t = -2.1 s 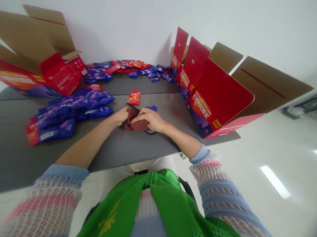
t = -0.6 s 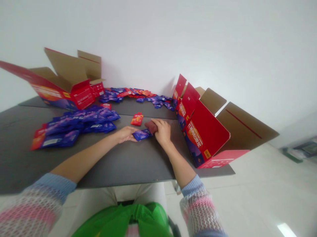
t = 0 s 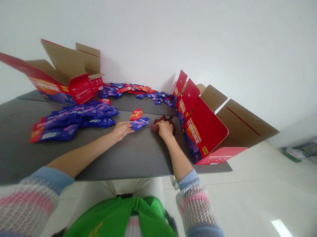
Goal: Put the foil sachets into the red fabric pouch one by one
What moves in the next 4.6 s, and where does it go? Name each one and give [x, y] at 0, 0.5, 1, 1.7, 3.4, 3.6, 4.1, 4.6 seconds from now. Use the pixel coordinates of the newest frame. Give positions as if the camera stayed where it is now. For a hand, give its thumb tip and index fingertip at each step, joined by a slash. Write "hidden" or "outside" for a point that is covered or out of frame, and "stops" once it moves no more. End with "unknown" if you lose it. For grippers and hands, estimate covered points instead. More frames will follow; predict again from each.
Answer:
dark red fabric pouch: [162, 124] [163, 125] [162, 125] [163, 127] [146, 122] [151, 121] [150, 120] hidden
blue foil sachet: [140, 123] [95, 94] hidden hidden hidden hidden hidden hidden
red foil sachet: [136, 115] [136, 115] [136, 115] [136, 115] [143, 135] [144, 134] [142, 127] hidden
left hand: [133, 126]/[135, 123] [91, 101]/[88, 94] [95, 110]/[90, 108] [116, 105]/[115, 102] [146, 143]/[142, 123] [147, 143]/[143, 123] [144, 130]/[143, 124] [137, 136]/[142, 124]
right hand: [158, 126]/[155, 126] [159, 126]/[155, 125] [159, 128]/[155, 125] [159, 131]/[156, 128] [140, 128]/[143, 120] [143, 125]/[147, 118] [149, 124]/[151, 116] unknown

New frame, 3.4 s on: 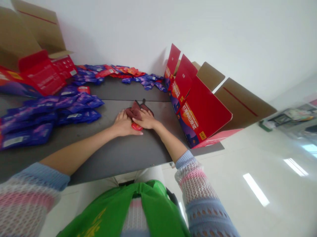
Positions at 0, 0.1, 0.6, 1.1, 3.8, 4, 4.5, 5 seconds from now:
dark red fabric pouch: [138, 111] [143, 109] [143, 109] hidden [137, 123] [139, 119] [143, 120] [149, 113]
red foil sachet: [136, 126] [138, 124] [134, 117] hidden [136, 136] [137, 133] [137, 131] [140, 124]
left hand: [141, 133]/[133, 112] [142, 134]/[134, 112] [137, 120]/[135, 113] [130, 127]/[134, 113] [131, 129]/[138, 116] [132, 127]/[135, 110] [131, 129]/[137, 108] [134, 126]/[137, 116]
right hand: [132, 119]/[134, 109] [135, 115]/[139, 106] [142, 114]/[143, 104] unknown

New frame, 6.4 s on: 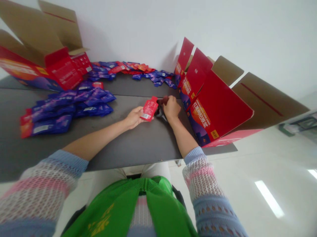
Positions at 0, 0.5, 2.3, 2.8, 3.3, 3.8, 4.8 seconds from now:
dark red fabric pouch: [162, 106] [154, 108] [147, 132] [151, 109] [164, 108] [157, 113] [145, 119]
red foil sachet: [150, 109] [144, 117] [147, 106] [150, 114] [152, 122] [144, 122] [113, 94]
left hand: [146, 109]/[148, 110] [144, 114]/[148, 111] [144, 111]/[146, 108] [146, 111]/[146, 108] [149, 123]/[152, 119] [146, 119]/[147, 115] [103, 93]/[102, 83]
right hand: [166, 98]/[168, 99] [146, 113]/[151, 102] [141, 125]/[138, 119] [154, 105]/[153, 97] [164, 103]/[169, 97] [149, 112]/[147, 106] [142, 123]/[137, 117]

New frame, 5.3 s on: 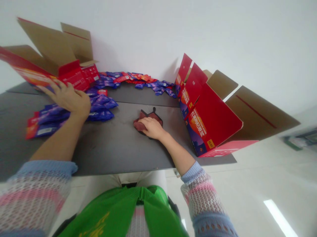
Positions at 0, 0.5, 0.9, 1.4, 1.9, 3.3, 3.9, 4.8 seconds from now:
dark red fabric pouch: [148, 122] [150, 121] [163, 122] [162, 121] [166, 120] [163, 116] [160, 117] [151, 117]
red foil sachet: [96, 100] [72, 100] stops
blue foil sachet: hidden hidden hidden hidden hidden [148, 111] [139, 109] [138, 116]
left hand: [81, 92]/[70, 82] [128, 114]/[130, 112] [143, 105]/[142, 105] [156, 99]/[155, 99] [163, 95]/[159, 90] [139, 122]/[144, 118] [140, 117]/[139, 111] [141, 117]/[143, 116]
right hand: [141, 129]/[138, 123] [142, 128]/[141, 122] [155, 123]/[155, 119] [155, 120]/[155, 118] [155, 117]/[156, 117] [162, 111]/[163, 111] [156, 113]/[156, 110] [140, 122]/[146, 115]

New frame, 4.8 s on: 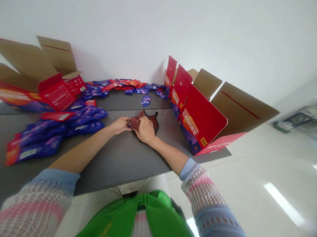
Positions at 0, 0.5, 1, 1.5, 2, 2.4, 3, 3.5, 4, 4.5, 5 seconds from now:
dark red fabric pouch: [144, 122] [154, 118] [131, 125] [137, 124] [137, 126] [134, 127] [150, 117] [149, 124] [160, 122] [138, 123] [157, 119]
blue foil sachet: [130, 123] [138, 122] [146, 118] hidden hidden hidden [137, 125] [131, 126] [137, 125] stops
right hand: [133, 129]/[138, 120] [148, 120]/[152, 116] [136, 131]/[130, 120] [141, 130]/[134, 120] [139, 128]/[136, 119] [134, 131]/[132, 124] [153, 119]/[150, 113] [129, 135]/[131, 126] [149, 122]/[156, 118] [130, 131]/[134, 121] [149, 121]/[150, 118]

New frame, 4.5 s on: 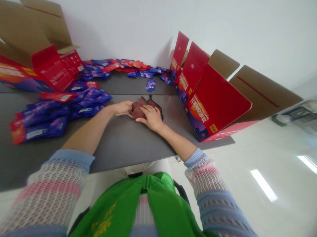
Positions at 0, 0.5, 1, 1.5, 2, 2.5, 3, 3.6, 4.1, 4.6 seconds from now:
dark red fabric pouch: [145, 109] [163, 105] [145, 109] [162, 105] [144, 102] [157, 104] [162, 107] [146, 104] [151, 97] [138, 105]
right hand: [137, 116]/[140, 106] [155, 107]/[156, 104] [140, 115]/[140, 108] [153, 106]/[152, 105] [145, 107]/[143, 103] [151, 108]/[148, 106] [156, 103]/[157, 103] [139, 117]/[138, 103] [151, 105]/[149, 98] [138, 116]/[135, 106]

